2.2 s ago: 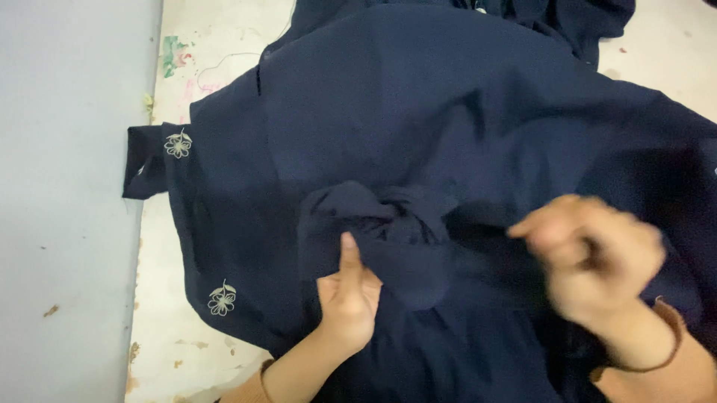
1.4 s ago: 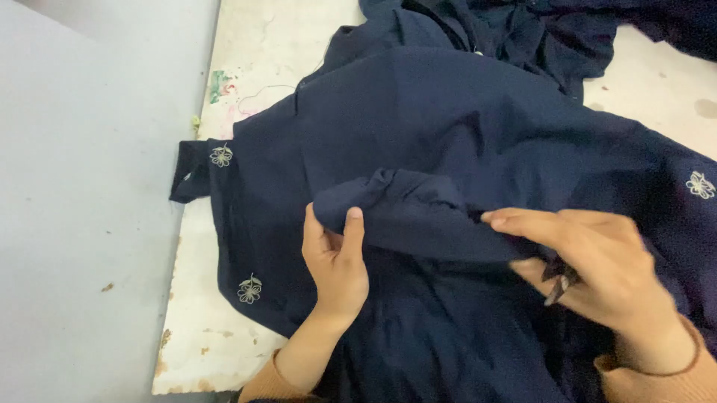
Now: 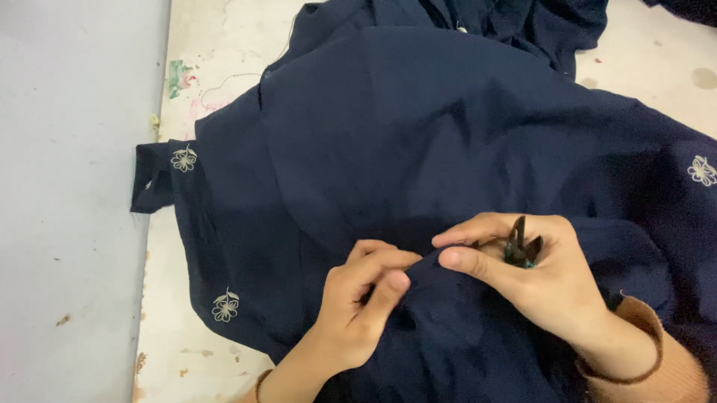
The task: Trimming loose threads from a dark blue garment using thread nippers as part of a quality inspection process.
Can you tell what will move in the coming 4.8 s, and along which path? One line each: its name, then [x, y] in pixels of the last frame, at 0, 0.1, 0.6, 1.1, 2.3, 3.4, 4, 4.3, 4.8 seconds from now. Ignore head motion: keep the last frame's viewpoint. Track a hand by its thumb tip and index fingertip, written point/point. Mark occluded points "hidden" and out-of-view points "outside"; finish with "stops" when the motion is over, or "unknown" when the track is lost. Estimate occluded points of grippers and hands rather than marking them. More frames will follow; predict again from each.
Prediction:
dark blue garment with embroidered flowers: [439, 213] [439, 211] [431, 202] [432, 202] [435, 200] [428, 198] [426, 197] [428, 199] [433, 206]
thread nippers with green handle: [520, 247] [517, 254] [499, 332] [575, 253] [534, 295] [584, 265] [654, 220] [643, 225] [489, 266]
left hand: [406, 278]/[425, 269] [405, 276]/[423, 278] [409, 272]/[411, 283] [410, 268]/[412, 282] [412, 280]/[427, 281] [395, 260]/[395, 286] [367, 250]/[351, 285] [425, 321]/[404, 316] [409, 282]/[418, 239]
right hand: [443, 257]/[436, 245] [442, 256]/[437, 242] [441, 284]/[444, 269] [520, 222]/[522, 230] [469, 273]/[458, 274] [513, 265]/[515, 277] [611, 167]/[592, 175] [615, 220]/[592, 149] [436, 262]/[444, 245]

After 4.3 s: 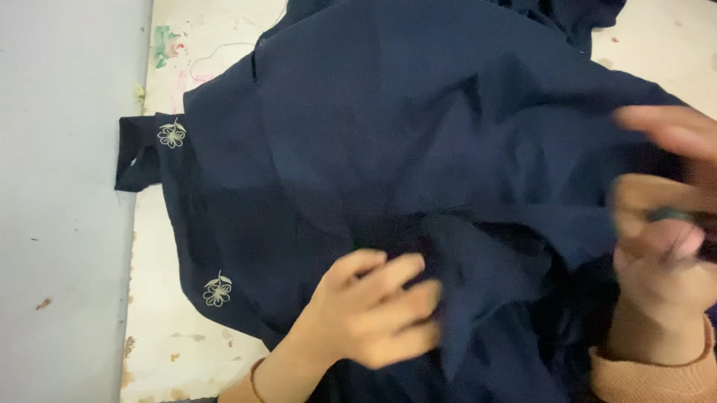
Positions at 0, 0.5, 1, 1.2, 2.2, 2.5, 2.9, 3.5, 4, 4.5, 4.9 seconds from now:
dark blue garment with embroidered flowers: [437, 186] [444, 194] [445, 194] [449, 200] [452, 223] [448, 204] [472, 236] [484, 284] [473, 246] [468, 227] [470, 228]
thread nippers with green handle: [678, 224] [500, 261] [528, 239] [543, 227] [511, 373] [543, 290] [518, 372] [483, 382] [504, 334] [500, 310] [470, 315]
left hand: [430, 315]/[407, 309] [416, 277]/[426, 229] [398, 236]/[412, 224] [391, 252]/[428, 230] [386, 266]/[407, 240] [390, 235]/[395, 216] [415, 281]/[408, 265] [423, 317]/[396, 267] [421, 262]/[418, 241] [415, 263]/[428, 252] [423, 264]/[435, 260]
right hand: [649, 217]/[623, 138] [444, 254]/[453, 236] [551, 308]/[578, 248] [478, 195]/[458, 213] [447, 330]/[428, 325] [459, 282]/[479, 250] [447, 313]/[434, 296] [439, 323]/[427, 314] [444, 286]/[437, 277] [448, 272]/[442, 251] [452, 262]/[461, 269]

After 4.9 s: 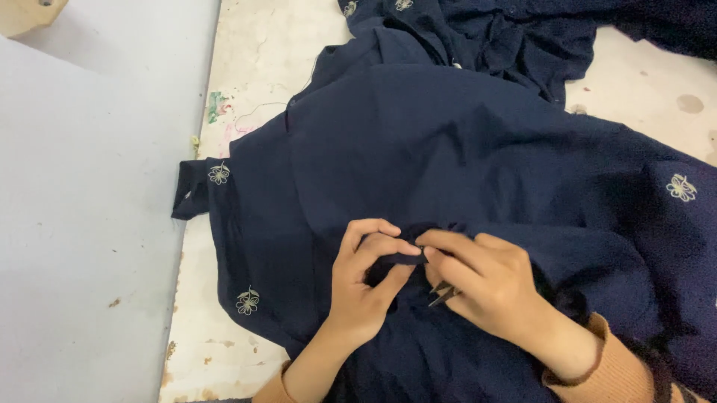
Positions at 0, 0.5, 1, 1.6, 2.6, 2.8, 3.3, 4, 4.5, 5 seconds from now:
dark blue garment with embroidered flowers: [441, 227] [434, 218] [432, 210] [431, 210] [432, 267] [431, 276] [421, 276] [431, 269] [429, 274] [433, 277]
thread nippers with green handle: [444, 294] [512, 268] [507, 245] [635, 227] [472, 391] outside hidden hidden outside [663, 345]
left hand: [408, 258]/[415, 252] [381, 254]/[383, 247] [404, 265]/[376, 255] [396, 282]/[366, 275] [337, 305]/[319, 296] [353, 318]/[332, 311] [349, 323]/[332, 313] [348, 330]/[331, 319] [357, 342]/[340, 335] [351, 340]/[348, 332]
right hand: [428, 253]/[436, 259] [469, 236]/[465, 234] [460, 251]/[458, 256] [594, 206]/[572, 230] outside/[495, 393] [395, 385]/[400, 366] [407, 402]/[417, 376] outside outside [711, 329]/[693, 345]

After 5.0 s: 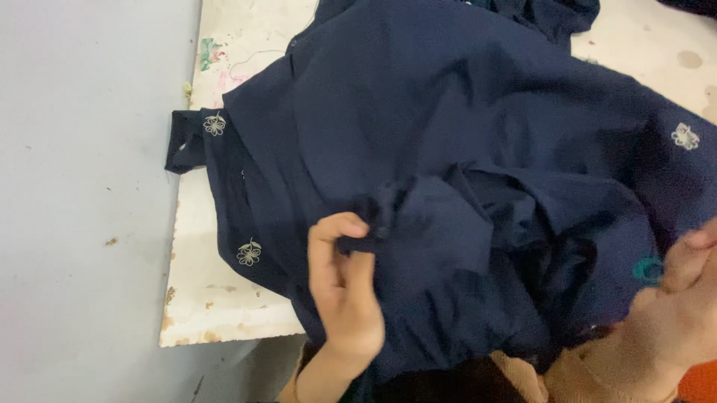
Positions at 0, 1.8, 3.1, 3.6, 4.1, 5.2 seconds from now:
dark blue garment with embroidered flowers: [446, 181] [447, 176] [445, 158] [432, 144] [437, 118] [429, 111]
thread nippers with green handle: [650, 271] hidden [494, 77] [481, 120] [478, 163] [505, 158]
left hand: [363, 247]/[361, 236] [443, 227]/[439, 188] [461, 224]/[483, 211] [392, 138]/[400, 134] [378, 117]/[393, 116] [428, 157]/[435, 146]

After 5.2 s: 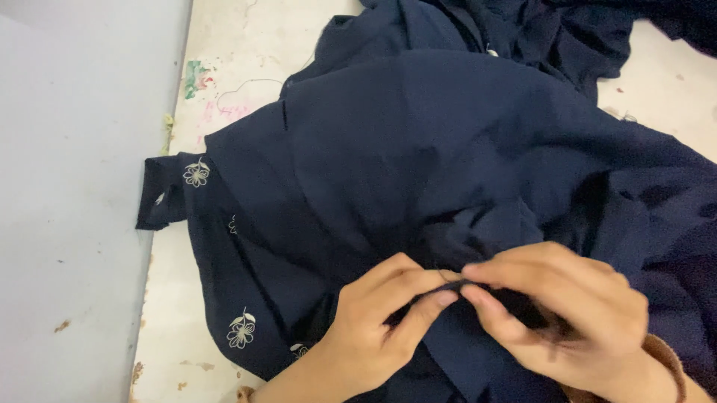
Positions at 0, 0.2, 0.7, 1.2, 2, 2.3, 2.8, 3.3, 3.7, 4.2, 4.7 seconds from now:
dark blue garment with embroidered flowers: [450, 233] [454, 233] [456, 233] [456, 233] [460, 235] [468, 239] [464, 242] [464, 239] [455, 233] [463, 237] [461, 239]
thread nippers with green handle: [551, 325] [560, 294] [522, 267] [522, 281] [645, 295] [555, 251] [587, 289] [518, 350] [539, 282] [517, 328] [521, 346]
left hand: [447, 293]/[457, 280] [456, 304]/[467, 293] [441, 296]/[453, 287] [449, 302]/[460, 291] [458, 295]/[469, 289] [447, 284]/[458, 279] [441, 279]/[442, 271] [440, 279]/[441, 272] [427, 265]/[428, 252] [440, 274]/[440, 262] [441, 274]/[443, 266]
right hand: [469, 291]/[477, 269] [486, 292]/[482, 296] [529, 285]/[503, 246] [505, 285]/[508, 273] [562, 261]/[546, 272] [554, 286]/[516, 220] [510, 266]/[510, 256] [473, 309]/[469, 298] [503, 270]/[502, 268] [453, 306]/[465, 289] [478, 303]/[467, 316]

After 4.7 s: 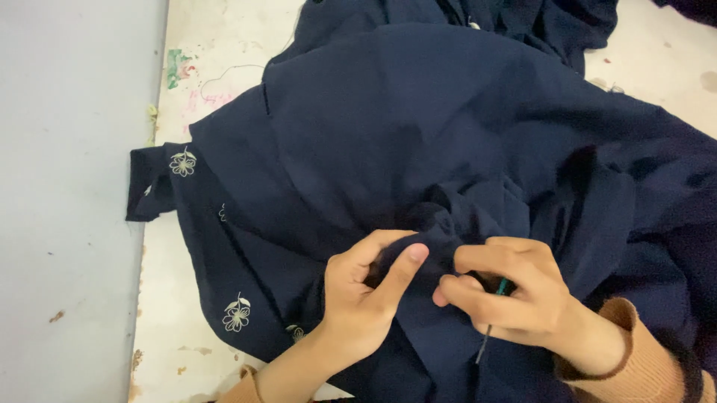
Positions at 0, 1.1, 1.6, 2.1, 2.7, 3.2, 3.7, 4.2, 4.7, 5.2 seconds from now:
dark blue garment with embroidered flowers: [437, 214] [415, 213] [428, 213] [428, 215] [423, 218] [425, 212] [435, 215] [432, 216] [432, 209] [428, 208]
thread nippers with green handle: [494, 313] [629, 241] [535, 302] [508, 313] [654, 191] [540, 263] [571, 318] [516, 301] [549, 298] [608, 207]
left hand: [418, 249]/[421, 242] [414, 267]/[391, 218] [407, 263]/[373, 217] [424, 274]/[386, 233] [398, 262]/[363, 234] [403, 251]/[393, 247] [401, 254]/[407, 224] [406, 261]/[411, 249] [402, 249]/[405, 231] [438, 281]/[421, 282]
right hand: [453, 275]/[443, 288] [584, 202]/[575, 206] [464, 267]/[456, 257] [480, 267]/[488, 276] [573, 198]/[576, 182] [482, 263]/[474, 244] [506, 272]/[502, 270] [437, 281]/[445, 274] [500, 301]/[502, 311] [518, 188]/[589, 179]

